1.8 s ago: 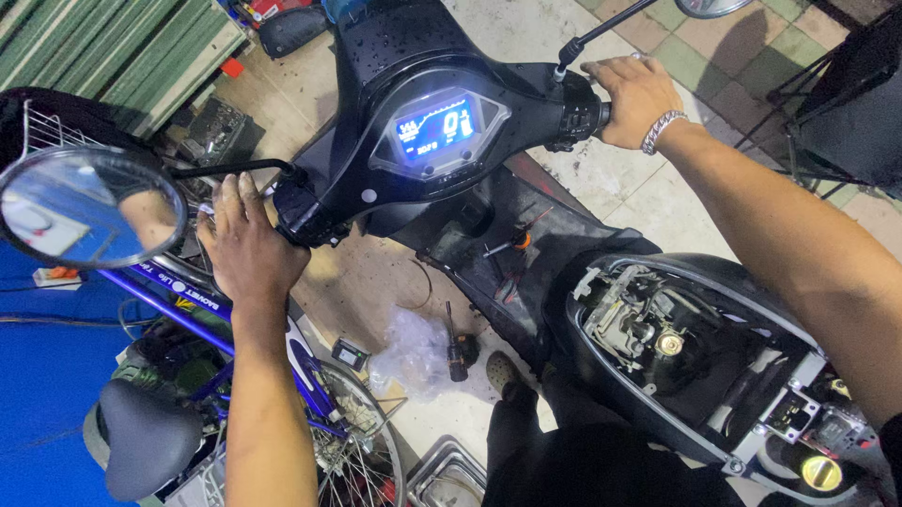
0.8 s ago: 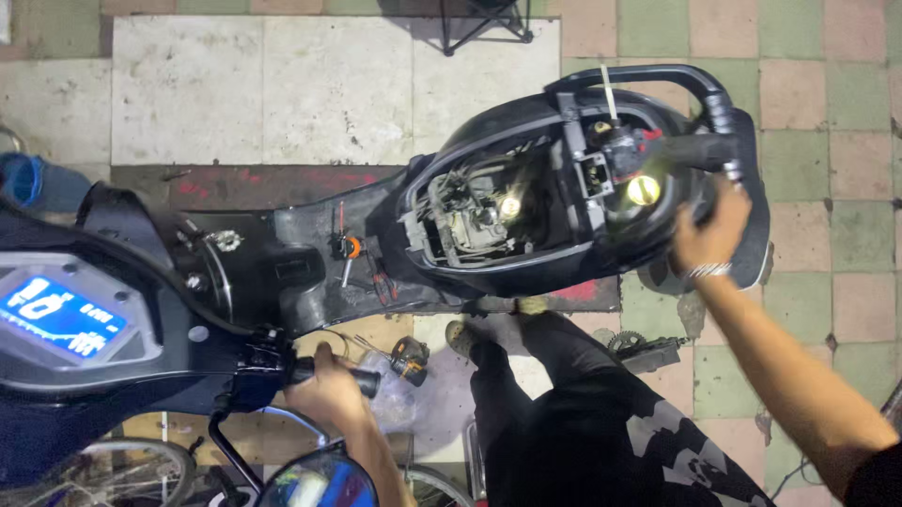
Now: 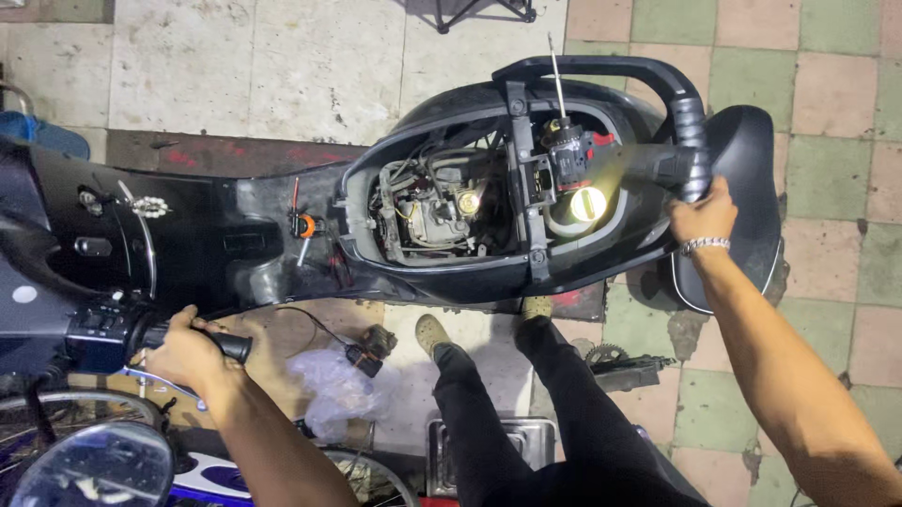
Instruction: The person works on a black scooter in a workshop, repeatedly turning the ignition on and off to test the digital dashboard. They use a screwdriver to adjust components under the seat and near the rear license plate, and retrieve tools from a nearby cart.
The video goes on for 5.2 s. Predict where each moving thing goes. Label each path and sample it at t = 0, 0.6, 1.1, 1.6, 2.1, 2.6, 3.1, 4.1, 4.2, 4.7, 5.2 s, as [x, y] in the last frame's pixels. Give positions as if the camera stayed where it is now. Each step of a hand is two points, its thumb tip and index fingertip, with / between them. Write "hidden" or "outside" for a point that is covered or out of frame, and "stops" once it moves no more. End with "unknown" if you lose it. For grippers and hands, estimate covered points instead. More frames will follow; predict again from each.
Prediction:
black scooter: [331, 232] [334, 212] [342, 215] [342, 215] [342, 215] [342, 215] [342, 215] [260, 226] [248, 223] [249, 221] [269, 214]
red and black cordless driver: [599, 158] [599, 158] [603, 200] [595, 233] [330, 306] [353, 287] [353, 235] [302, 239] stops
left hand: [190, 308]/[177, 323] [189, 275]/[143, 275] [432, 361]/[429, 356] [428, 336]/[426, 333] [345, 303]/[357, 295] [351, 273]/[359, 279] [367, 246]/[374, 246] [145, 310]/[102, 335] [99, 333]/[49, 345] outside outside
right hand: [670, 201]/[694, 197] [680, 253]/[712, 248] [644, 236]/[649, 186] [628, 293]/[635, 241] [355, 354]/[352, 286] [390, 298]/[391, 256] [401, 301]/[397, 256] [296, 278]/[269, 230] [252, 250]/[220, 198] outside outside

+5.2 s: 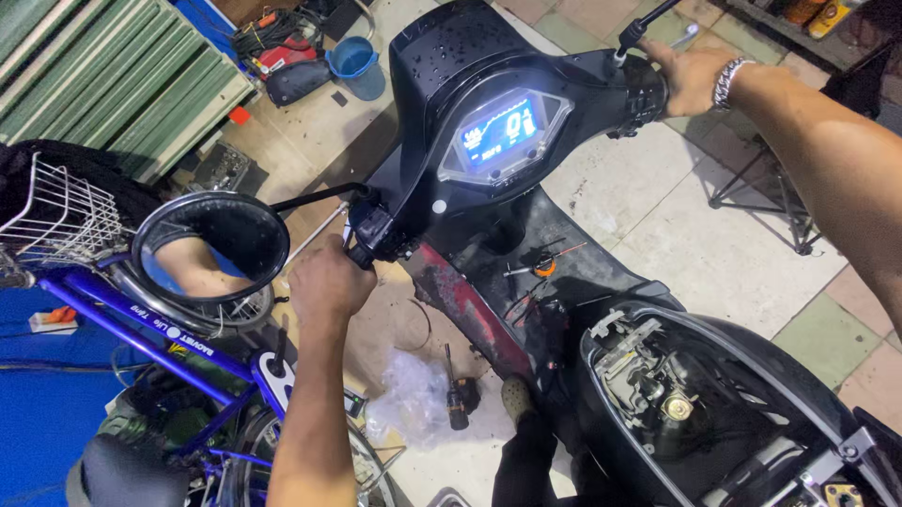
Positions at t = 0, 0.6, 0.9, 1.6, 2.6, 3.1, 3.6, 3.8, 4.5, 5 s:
left hand: [360, 263]/[342, 254] [360, 263]/[344, 256] [360, 261]/[343, 256] [360, 263]/[344, 256] [365, 259]/[330, 207] [435, 280]/[389, 259] [686, 494]/[691, 485] [708, 477]/[714, 464] outside outside
right hand: [653, 118]/[643, 42] [660, 108]/[641, 45] [656, 109]/[643, 43] [661, 111]/[644, 45] [668, 112]/[645, 47] [658, 179]/[704, 120] outside outside outside outside

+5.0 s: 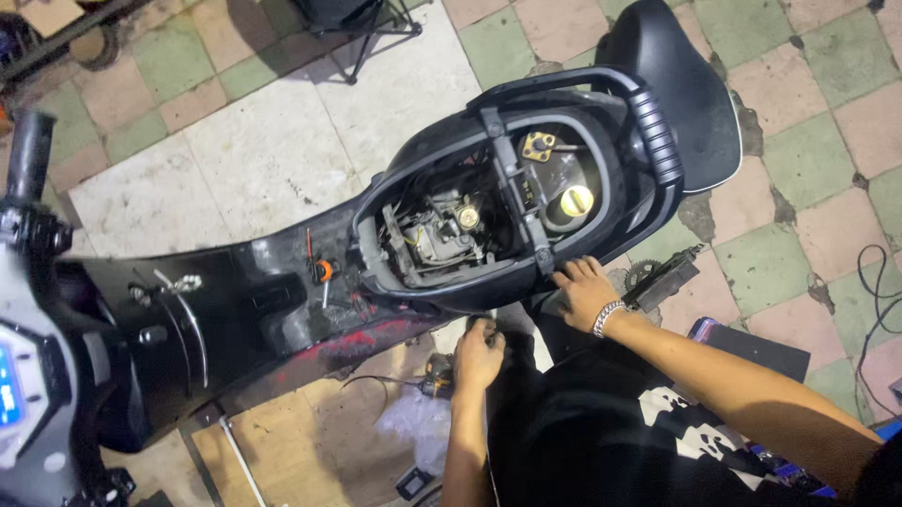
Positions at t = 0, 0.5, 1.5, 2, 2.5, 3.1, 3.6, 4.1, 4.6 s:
left hand: [500, 335]/[492, 326] [470, 354]/[462, 345] [480, 308]/[470, 303] [480, 302]/[470, 298] [481, 311]/[471, 307] [364, 306]/[365, 301] [196, 284]/[198, 275] [210, 278]/[208, 277] [209, 286]/[208, 278]
right hand: [560, 312]/[555, 275] [550, 311]/[548, 276] [518, 288]/[506, 266] [515, 283]/[505, 268] [512, 285]/[504, 268] [426, 320]/[419, 290] [363, 329]/[359, 299] [363, 336]/[359, 310] [371, 328]/[371, 301]

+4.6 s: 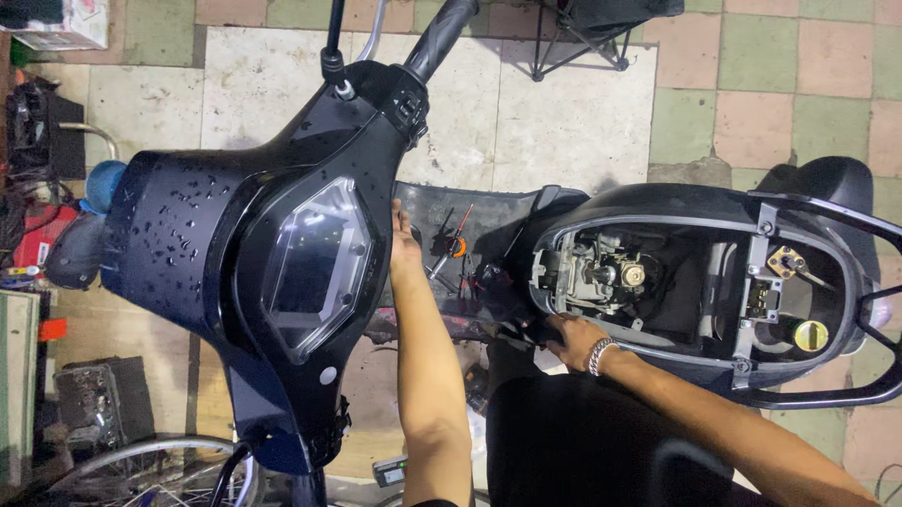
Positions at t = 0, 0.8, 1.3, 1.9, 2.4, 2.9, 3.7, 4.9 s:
black scooter: [490, 261] [490, 261] [490, 261] [495, 278] stops
left hand: [380, 214]/[379, 205] [383, 219]/[380, 210] [424, 249]/[420, 243] [299, 470]/[235, 479] [291, 481]/[256, 473] [288, 485]/[259, 477] [287, 477]/[261, 476] [288, 477]/[259, 473]
right hand: [547, 346]/[550, 318] [548, 347]/[552, 322] [520, 292]/[516, 269] [439, 157]/[412, 72] [450, 157]/[407, 71] [451, 157]/[406, 83] [455, 159]/[419, 84] [454, 158]/[409, 82]

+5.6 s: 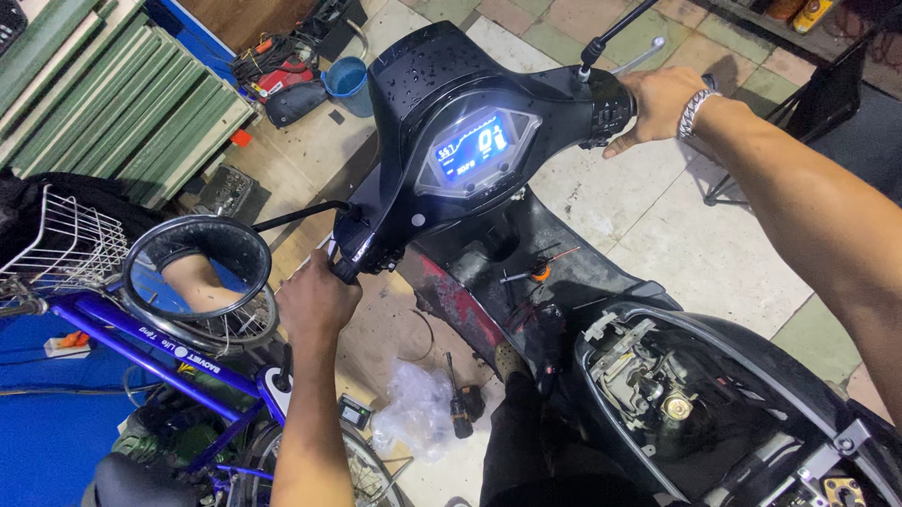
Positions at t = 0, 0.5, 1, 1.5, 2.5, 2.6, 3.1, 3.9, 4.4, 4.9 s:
left hand: [344, 278]/[326, 260] [343, 272]/[321, 252] [346, 273]/[333, 271] [340, 267]/[330, 267] [445, 438]/[440, 433] [434, 482]/[431, 479] outside outside outside outside
right hand: [613, 159]/[613, 96] [628, 127]/[621, 91] [629, 124]/[622, 93] [620, 131]/[629, 78] [484, 497]/outside outside outside outside outside outside

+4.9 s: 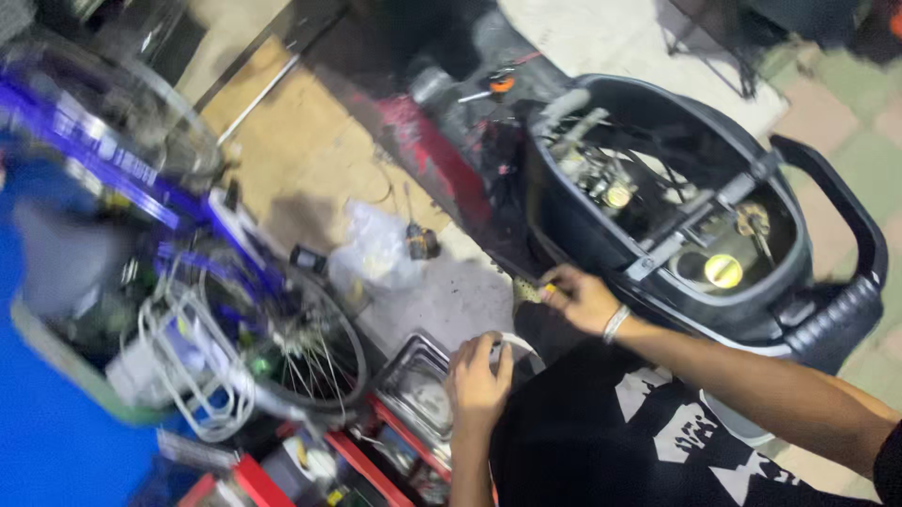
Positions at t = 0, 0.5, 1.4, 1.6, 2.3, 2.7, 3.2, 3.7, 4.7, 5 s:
yellow-handled screwdriver: [545, 287] [686, 221] [643, 176] [641, 179] [642, 172] [639, 154] [625, 185] [631, 185] [638, 165] [635, 164]
left hand: [503, 346]/[494, 338] [589, 200]/[583, 193] [589, 187]/[584, 182] [590, 188]/[586, 182] [591, 187]/[585, 183] [590, 189]/[587, 184] [589, 190]/[584, 186] [590, 192]/[583, 189] [592, 186]/[591, 176] [589, 187]/[585, 182]
right hand: [538, 292]/[537, 284] [681, 216]/[684, 223] [647, 172]/[649, 179] [646, 176]/[648, 181] [641, 171]/[646, 178] [625, 154]/[633, 161] [626, 186]/[618, 186] [628, 187]/[630, 197] [631, 175]/[633, 181] [622, 175]/[627, 181]

